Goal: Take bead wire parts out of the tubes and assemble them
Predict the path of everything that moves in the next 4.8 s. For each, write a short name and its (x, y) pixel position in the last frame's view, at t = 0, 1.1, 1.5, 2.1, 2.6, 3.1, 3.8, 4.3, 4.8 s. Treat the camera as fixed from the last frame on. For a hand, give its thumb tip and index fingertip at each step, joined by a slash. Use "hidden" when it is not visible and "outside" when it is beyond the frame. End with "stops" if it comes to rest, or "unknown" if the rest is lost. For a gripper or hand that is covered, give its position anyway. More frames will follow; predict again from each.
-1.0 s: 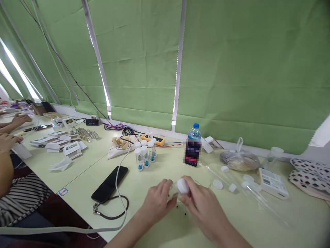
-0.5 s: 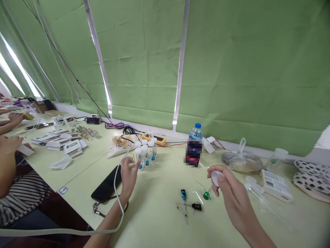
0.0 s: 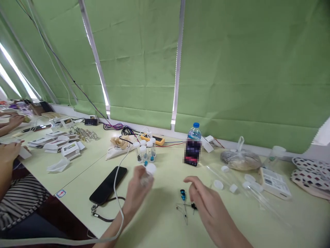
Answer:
clear plastic tube with white end: (142, 181) (182, 224) (176, 244) (177, 242) (170, 196) (168, 184) (188, 219) (187, 229) (163, 187)
clear plastic tube with white end: (148, 177) (180, 208) (182, 223) (182, 225) (168, 189) (169, 178) (189, 213) (188, 222) (163, 182)
blue bead wire part: hidden (171, 235) (165, 243) (164, 243) (194, 217) (192, 209) hidden hidden hidden
left hand: (152, 179)/(147, 171) (194, 237)/(197, 220) outside/(184, 239) outside/(180, 238) (166, 204)/(174, 200) (168, 186)/(176, 187) (183, 223)/(191, 219) (181, 237)/(186, 230) (164, 194)/(171, 191)
right hand: (191, 190)/(186, 186) (244, 193)/(241, 190) (202, 244)/(186, 223) unknown

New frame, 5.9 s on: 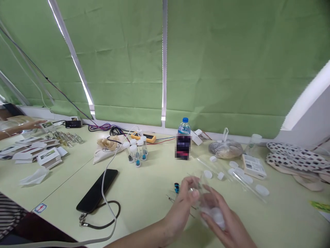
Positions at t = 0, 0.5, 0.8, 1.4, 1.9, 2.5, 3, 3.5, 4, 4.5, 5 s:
clear plastic tube with white end: (207, 208) (231, 209) (247, 209) (285, 211) (285, 211) (285, 211) (285, 211) hidden hidden hidden hidden
clear plastic tube with white end: (210, 200) (234, 200) (251, 201) (290, 202) (290, 202) (290, 202) (290, 202) hidden hidden hidden hidden
clear plastic tube with white end: (136, 156) (136, 156) (134, 154) (177, 201) (132, 155) (175, 198) (180, 203) (183, 217) (182, 209) (176, 212) (153, 211)
clear plastic tube with white end: (142, 151) (142, 151) (142, 151) (142, 151) (141, 151) (179, 190) (182, 196) (173, 196) (176, 194) (173, 193) (157, 201)
white tube cap: (133, 148) (133, 148) (134, 148) (189, 197) (191, 197) (193, 197) (207, 203) hidden hidden hidden hidden
white tube cap: (140, 143) (140, 143) (140, 143) (140, 143) (140, 143) (182, 184) (196, 192) hidden hidden hidden hidden
blue bead wire part: (138, 163) (138, 163) (149, 172) (181, 200) hidden hidden hidden (177, 231) (174, 222) (177, 211) (194, 199)
blue bead wire part: (144, 157) (144, 157) (144, 157) (144, 157) (143, 157) hidden hidden (169, 216) (169, 207) (164, 207) hidden
left hand: (195, 190)/(195, 179) (131, 152)/(123, 148) (140, 154)/(132, 153) (185, 205)/(183, 200) (142, 145)/(138, 145) (174, 190)/(175, 188) (194, 211)/(184, 200) (193, 221)/(180, 195) (193, 210)/(186, 193) (184, 202)/(181, 198) (167, 227)/(165, 201)

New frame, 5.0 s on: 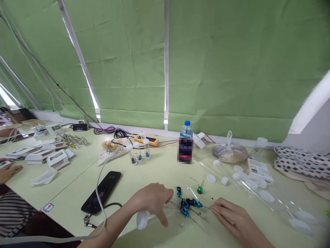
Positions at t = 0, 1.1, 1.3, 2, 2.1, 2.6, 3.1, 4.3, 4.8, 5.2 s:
clear plastic tube with white end: (155, 214) (172, 234) (171, 231) (152, 200) (152, 194) (199, 213) (220, 158) hidden hidden hidden
clear plastic tube with white end: (159, 204) (173, 216) (173, 215) (155, 192) (155, 187) (199, 206) (219, 150) hidden hidden hidden
clear plastic tube with white end: (138, 152) (138, 152) (138, 152) (138, 152) (138, 152) (138, 152) (138, 152) hidden (146, 154) (155, 161)
clear plastic tube with white end: (132, 155) (132, 155) (132, 155) (132, 155) (132, 155) (132, 155) (132, 155) hidden (141, 160) (147, 166)
white tube cap: hidden hidden hidden hidden hidden hidden (136, 144) hidden (144, 142) (154, 145)
white tube cap: (129, 147) (129, 147) (129, 147) (129, 147) (129, 147) (129, 147) (129, 147) hidden (138, 148) (145, 150)
blue bead wire part: hidden (160, 217) (177, 214) (181, 220) stops
blue bead wire part: (140, 158) (140, 158) (140, 158) (140, 158) (140, 158) (140, 158) hidden hidden (149, 161) (156, 170)
black bead wire part: (133, 161) (133, 161) (133, 161) (133, 161) (133, 161) (133, 161) hidden hidden (143, 168) (149, 175)
left hand: (169, 231)/(167, 204) outside/(186, 238) outside/(180, 234) (155, 202)/(164, 198) (159, 196)/(165, 188) (207, 234)/(197, 199) (138, 150)/(128, 145) unknown
right hand: (215, 211)/(210, 215) (188, 226)/(179, 223) (195, 223)/(188, 221) (212, 218)/(204, 211) (211, 221)/(203, 208) (204, 218)/(197, 200) (219, 154)/(221, 149) (210, 179)/(205, 171) (211, 182)/(202, 175) (216, 177)/(212, 175)

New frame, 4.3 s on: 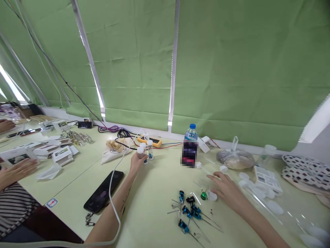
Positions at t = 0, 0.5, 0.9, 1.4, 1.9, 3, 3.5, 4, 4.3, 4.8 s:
clear plastic tube with white end: hidden (151, 156) (159, 163) (178, 203) (176, 205) (153, 203) (158, 196) (182, 214) (225, 178) hidden
clear plastic tube with white end: hidden (145, 162) (151, 168) (174, 191) (171, 188) (158, 193) (159, 185) (181, 204) (167, 180) (169, 181)
white tube cap: hidden (149, 144) (158, 147) (198, 189) (216, 203) (206, 207) (207, 210) (204, 207) hidden hidden
white tube cap: hidden (142, 149) (150, 152) (181, 183) (176, 179) (168, 193) (166, 180) (185, 201) (172, 167) (173, 164)
blue bead wire part: hidden (153, 163) (159, 172) (170, 209) (165, 210) (187, 218) (189, 225) stops
black bead wire part: hidden (147, 170) (153, 177) hidden hidden hidden hidden hidden hidden (166, 192)
right hand: (214, 185)/(209, 177) (215, 188)/(206, 181) (221, 184)/(216, 181) (206, 181)/(201, 182) (212, 189)/(202, 193) (196, 204)/(199, 214) (198, 207)/(198, 211) (195, 208)/(189, 201) (231, 181)/(229, 174) unknown

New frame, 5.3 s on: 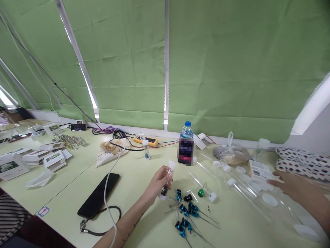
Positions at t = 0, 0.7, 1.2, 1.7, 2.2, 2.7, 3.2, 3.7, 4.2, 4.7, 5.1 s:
clear plastic tube with white end: (167, 180) (179, 205) (180, 201) (166, 193) (163, 174) (193, 202) (230, 161) (213, 160) hidden hidden hidden
clear plastic tube with white end: (146, 150) (146, 150) (146, 150) (146, 150) (146, 150) (146, 150) (146, 150) (144, 150) (193, 193) (183, 187) (183, 203)
white tube cap: (171, 164) (208, 189) (207, 219) hidden hidden hidden hidden hidden hidden hidden hidden
white tube cap: (145, 143) (145, 143) (145, 143) (145, 143) (145, 143) (145, 143) (145, 143) (144, 144) (213, 193) (223, 194) (206, 227)
black bead wire part: (164, 191) (170, 213) (185, 204) (187, 199) (186, 198) (186, 198) (186, 198) (186, 198) hidden hidden hidden
blue bead wire part: (146, 156) (146, 156) (146, 156) (146, 156) (146, 156) (146, 156) (145, 156) (145, 156) (153, 167) (170, 188) (173, 198)
left hand: (172, 172)/(173, 173) (189, 201)/(191, 208) (187, 223)/(191, 201) (171, 205)/(177, 191) (172, 179)/(171, 170) (196, 211)/(191, 191) (148, 154)/(139, 149) (150, 151)/(148, 147) (196, 200)/(190, 190) (185, 206)/(183, 195) (184, 227)/(185, 210)
right hand: (271, 171)/(274, 173) (206, 190)/(202, 187) (187, 219)/(180, 203) (196, 198)/(200, 211) (200, 203)/(201, 213) (196, 206)/(194, 191) (234, 168)/(232, 161) (224, 168)/(222, 160) (206, 190)/(204, 194) (215, 190)/(207, 190) (205, 231)/(187, 202)

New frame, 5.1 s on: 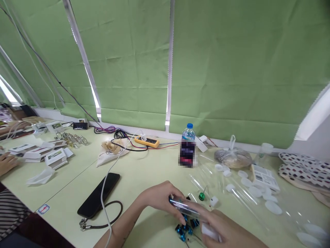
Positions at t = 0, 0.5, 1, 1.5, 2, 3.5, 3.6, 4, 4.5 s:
clear plastic tube with white end: (185, 206) (180, 205) (166, 187) (161, 176) (170, 171) (239, 176) hidden hidden hidden
white tube cap: (209, 231) (204, 229) (222, 211) (210, 204) (207, 212) hidden hidden hidden hidden
blue bead wire part: (174, 200) (170, 199) (190, 200) (193, 208) hidden hidden hidden hidden hidden
left hand: (185, 230)/(186, 213) (178, 223)/(181, 209) (161, 191)/(166, 184) (162, 176)/(164, 174) (173, 170)/(173, 170) (188, 201)/(189, 198) (179, 182)/(182, 183) (186, 200)/(184, 192) (183, 204)/(181, 200)
right hand: (206, 236)/(188, 205) (195, 231)/(182, 205) (202, 194)/(206, 203) (197, 202)/(201, 208) (199, 208)/(191, 199) (239, 173)/(240, 168) unknown

